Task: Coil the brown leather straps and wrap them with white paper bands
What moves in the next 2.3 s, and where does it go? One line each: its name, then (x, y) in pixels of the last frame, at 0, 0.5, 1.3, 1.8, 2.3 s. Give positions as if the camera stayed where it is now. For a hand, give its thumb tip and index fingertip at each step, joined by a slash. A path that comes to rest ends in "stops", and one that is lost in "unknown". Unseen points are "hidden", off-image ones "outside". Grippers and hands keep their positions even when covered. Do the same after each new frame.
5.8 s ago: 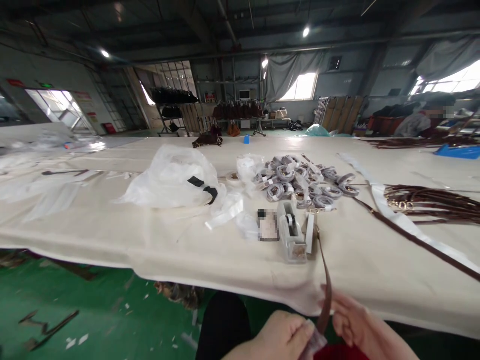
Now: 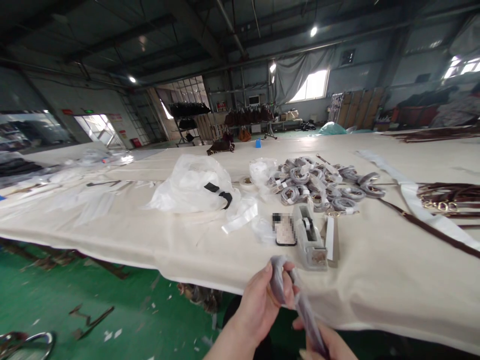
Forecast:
brown leather strap in clear plastic sleeve: (289, 288) (278, 278) (306, 334) (287, 290) (301, 307)
left hand: (269, 261)/(292, 268) (260, 259)/(278, 257) (291, 290)/(309, 353) (265, 260)/(294, 279) (311, 336)/(304, 303)

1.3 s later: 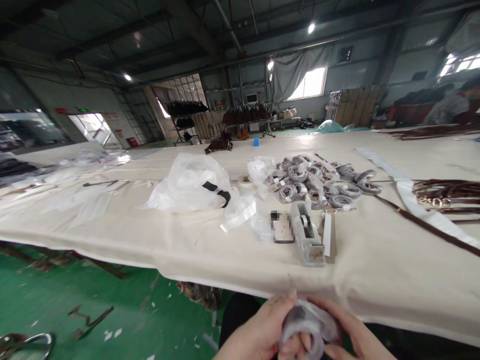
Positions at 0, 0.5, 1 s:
brown leather strap in clear plastic sleeve: (304, 328) (285, 285) (299, 302)
left hand: (289, 285)/(307, 346) (263, 256)/(291, 275) (308, 330)/(302, 298)

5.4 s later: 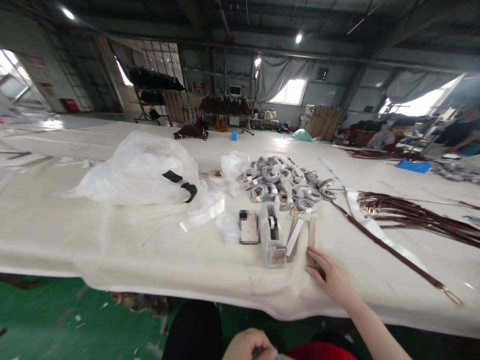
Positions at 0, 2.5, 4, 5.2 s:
white paper band: (311, 245) outside (282, 354) (287, 359)
left hand: (276, 353)/outside (278, 351)/outside (278, 359)/outside outside
right hand: (312, 264)/(308, 251) outside (284, 359)/outside (284, 359)/outside

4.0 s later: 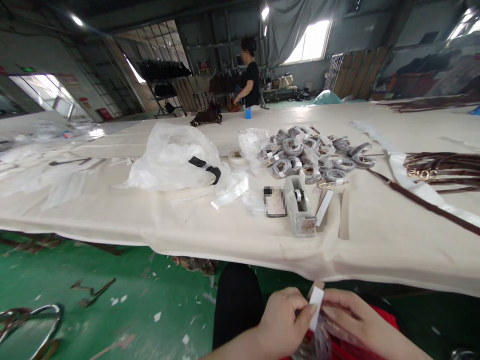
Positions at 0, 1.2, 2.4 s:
left hand: (313, 309)/(307, 328) (319, 324)/(306, 335) (315, 331)/(311, 342)

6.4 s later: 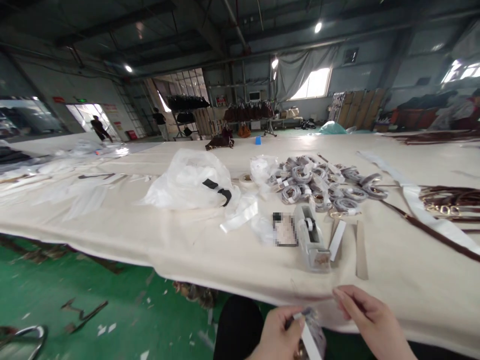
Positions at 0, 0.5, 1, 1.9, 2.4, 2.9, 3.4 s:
brown leather strap in clear plastic sleeve: (309, 337) (306, 337) (309, 342) (342, 340) (350, 330) (326, 334) outside
white paper band: (308, 340) (312, 336) (314, 338) outside outside (333, 355) outside
small piece of clear tape: (331, 292) (325, 353) (321, 353) hidden hidden hidden hidden
left hand: (310, 317)/(313, 323) (304, 309)/(306, 304) (311, 314)/(308, 306) outside outside/(364, 348) outside/(343, 346) outside
right hand: (333, 294)/(337, 307) (327, 353)/outside (320, 348)/outside (328, 331)/(333, 351) (337, 324)/(344, 347) outside/(357, 357) outside

